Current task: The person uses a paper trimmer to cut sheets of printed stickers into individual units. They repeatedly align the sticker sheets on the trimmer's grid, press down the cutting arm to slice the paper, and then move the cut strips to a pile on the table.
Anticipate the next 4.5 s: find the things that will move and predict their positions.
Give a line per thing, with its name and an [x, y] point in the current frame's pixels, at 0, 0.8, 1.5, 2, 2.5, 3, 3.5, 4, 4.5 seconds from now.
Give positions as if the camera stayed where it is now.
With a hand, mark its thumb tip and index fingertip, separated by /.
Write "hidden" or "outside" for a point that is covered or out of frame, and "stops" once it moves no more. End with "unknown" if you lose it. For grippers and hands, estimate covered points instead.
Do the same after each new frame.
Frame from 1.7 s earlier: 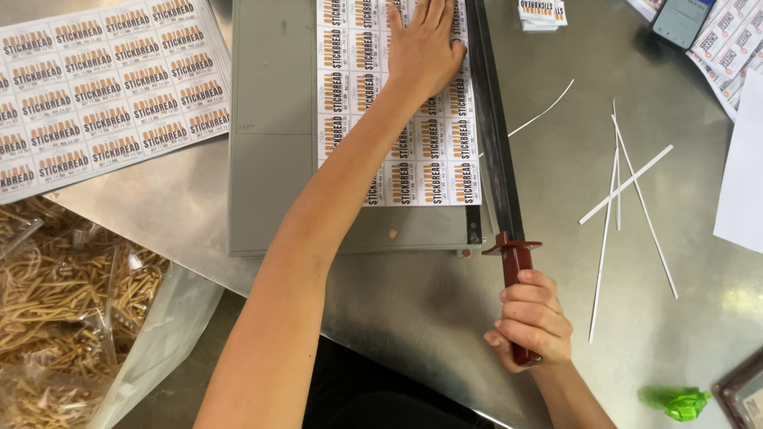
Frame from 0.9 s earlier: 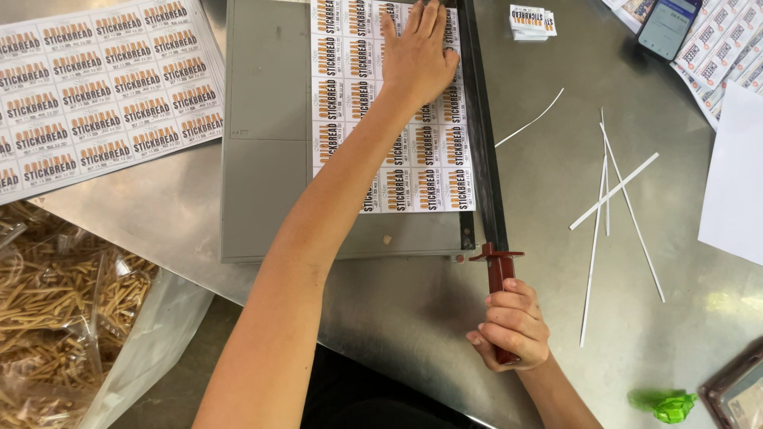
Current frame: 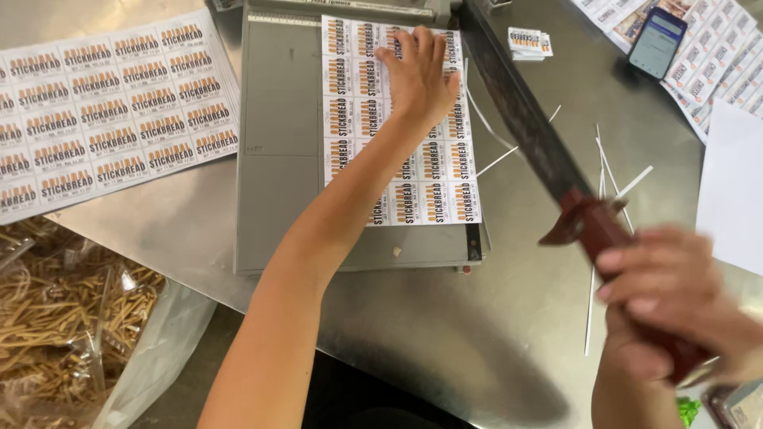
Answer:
trimmer cutting arm with red handle: [563, 185] [575, 169] [597, 184] [589, 182] [556, 187] [533, 188] [512, 197] [502, 200] [497, 208]
Stickbread sticker sheet: [398, 119] [361, 112] [401, 91] [402, 84] [399, 88] stops
left hand: [455, 73]/[431, 35] [400, 125]/[385, 70] [454, 79]/[443, 35] [452, 73]/[442, 30] [450, 76]/[438, 35] stops
right hand: [649, 377]/[651, 302] [489, 191]/[487, 188] [673, 343]/[698, 266] [655, 322]/[660, 286] [598, 325]/[603, 305] [559, 325]/[567, 318] [515, 329]/[529, 328] [494, 331]/[512, 337] [484, 334]/[501, 342]

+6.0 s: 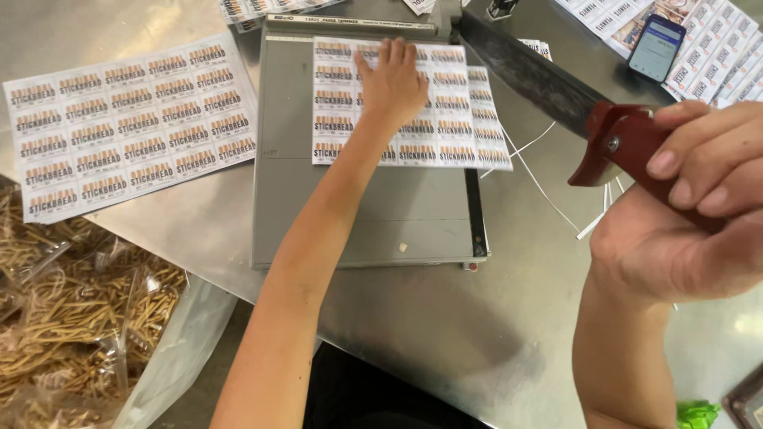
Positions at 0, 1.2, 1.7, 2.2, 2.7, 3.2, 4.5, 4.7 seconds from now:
trimmer cutting arm with red handle: [602, 129] [538, 180] [509, 190] [501, 194] [496, 202] [489, 207] [589, 129] [572, 150]
Stickbread sticker sheet: [408, 104] [431, 103] [429, 107] [428, 108] [429, 108] [430, 109] [469, 102] [467, 103]
left hand: [418, 75]/[407, 43] [445, 78]/[432, 49] [440, 82]/[429, 52] [438, 81]/[428, 54] [438, 83]/[429, 53] [437, 86]/[428, 55] [448, 76]/[440, 48] [448, 74]/[439, 47]
right hand: [735, 210]/[698, 202] [591, 284]/[596, 280] [527, 315]/[537, 312] [507, 319]/[526, 321] [489, 326]/[512, 329] [477, 329]/[499, 334] [694, 204]/[686, 215] [656, 230]/[661, 233]

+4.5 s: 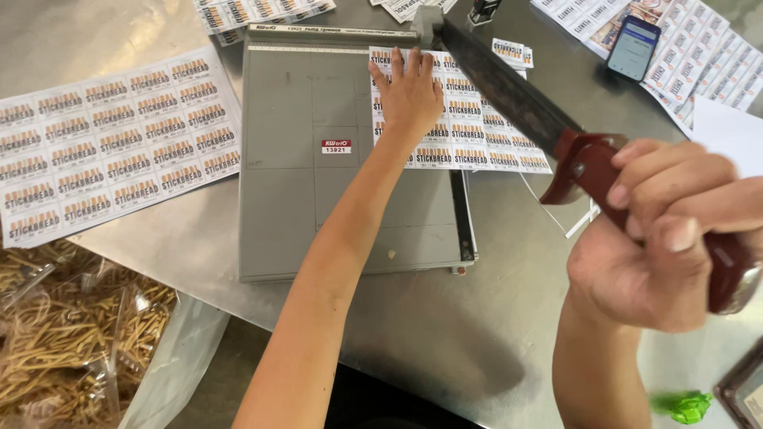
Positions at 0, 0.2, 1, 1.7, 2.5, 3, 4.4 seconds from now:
trimmer cutting arm with red handle: [570, 145] [554, 166] [534, 178] [494, 196] [485, 210] [480, 215] [588, 137]
Stickbread sticker sheet: [455, 110] [453, 111] [455, 112] [449, 118] [451, 117] [450, 116] [489, 125]
right hand: [674, 221]/[667, 229] [638, 246]/[644, 246] [597, 278]/[601, 276] [522, 318]/[532, 314] [482, 332]/[499, 335] [472, 337]/[494, 340] [709, 217]/[688, 235]

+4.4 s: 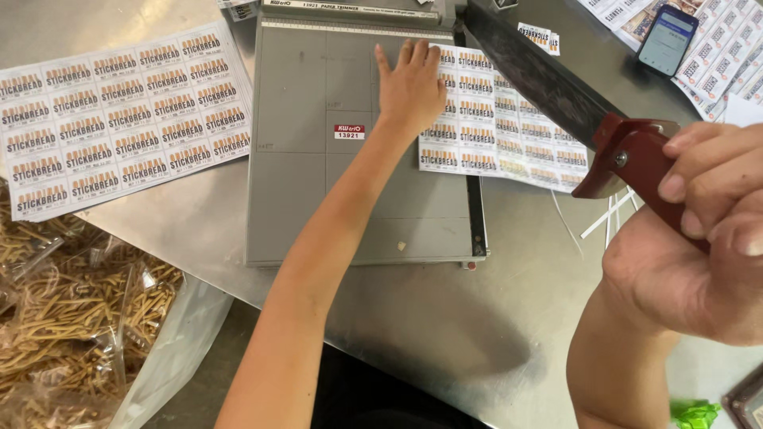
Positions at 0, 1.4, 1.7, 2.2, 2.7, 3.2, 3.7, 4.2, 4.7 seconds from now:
trimmer cutting arm with red handle: [608, 133] [557, 182] [533, 186] [517, 194] [507, 199] [499, 202] [494, 203] stops
right hand: [736, 224]/[710, 243] [611, 289]/[620, 284] [563, 307]/[574, 304] [517, 317]/[541, 318] [505, 321]/[525, 326] [491, 323]/[512, 330] [480, 327]/[501, 334] [476, 329]/[496, 337] [473, 330]/[493, 336]

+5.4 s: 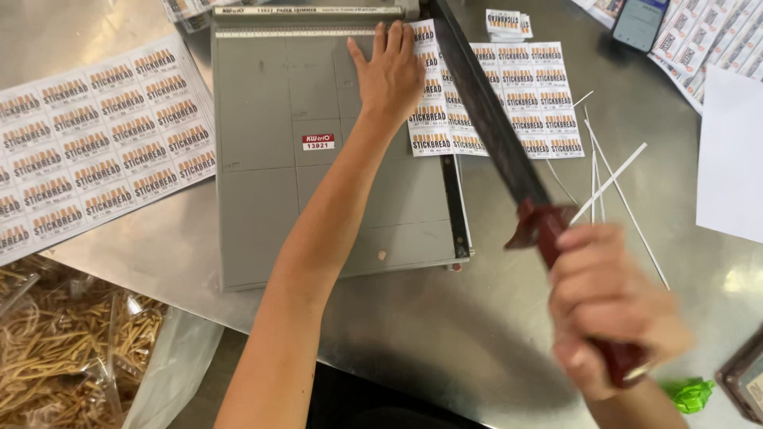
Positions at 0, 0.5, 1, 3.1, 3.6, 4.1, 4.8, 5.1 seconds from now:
trimmer cutting arm with red handle: [527, 191] [626, 164] [623, 182] [556, 111] [555, 105] [567, 128] [590, 171] [577, 184]
Stickbread sticker sheet: [492, 95] [503, 112] [466, 236] outside outside outside outside outside
Stickbread sticker sheet: [93, 143] [93, 143] [93, 143] [93, 143] [93, 143] [93, 143] [110, 150] outside
left hand: [418, 57]/[405, 25] [486, 154]/[487, 143] [405, 82]/[409, 69] outside outside outside [43, 177]/outside outside
right hand: [566, 343]/[576, 318] [733, 221]/[723, 229] [705, 233]/[702, 238] [602, 201]/[608, 209] [602, 204]/[608, 211] unknown

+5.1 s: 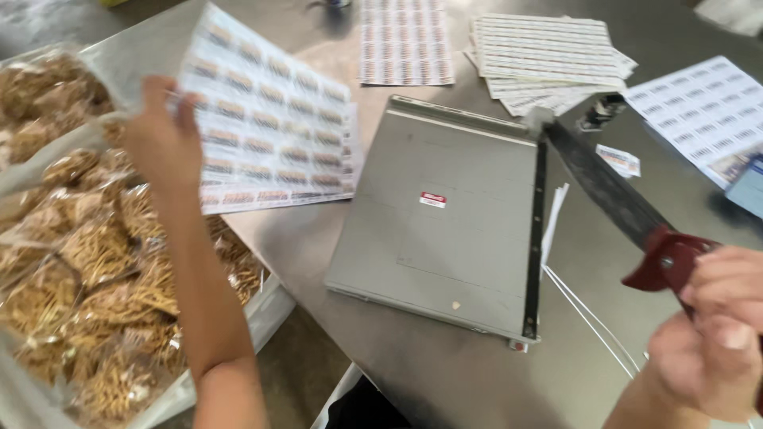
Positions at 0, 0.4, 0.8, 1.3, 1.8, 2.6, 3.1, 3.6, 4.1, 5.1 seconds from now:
trimmer cutting arm with red handle: [650, 236] [657, 246] [648, 239] [641, 237] [632, 237] [618, 245] [593, 251] [572, 260] [564, 265] [556, 273]
Stickbread sticker sheet: [265, 113] [416, 120] [434, 195] [445, 173] [454, 165] [451, 166] stops
left hand: [192, 98]/[174, 97] [300, 92]/[273, 63] [370, 165]/[374, 141] [529, 171]/[533, 145] [538, 160]/[539, 136] [535, 160]/[534, 134] [532, 161]/[530, 137] stops
right hand: [692, 311]/[694, 310] [717, 322]/[723, 327] [721, 317]/[732, 317] [700, 323]/[715, 320] [678, 327]/[693, 326] [640, 336]/[658, 336] [590, 355]/[609, 356] [554, 371]/[574, 381] [538, 379]/[561, 390] [524, 383]/[546, 398]

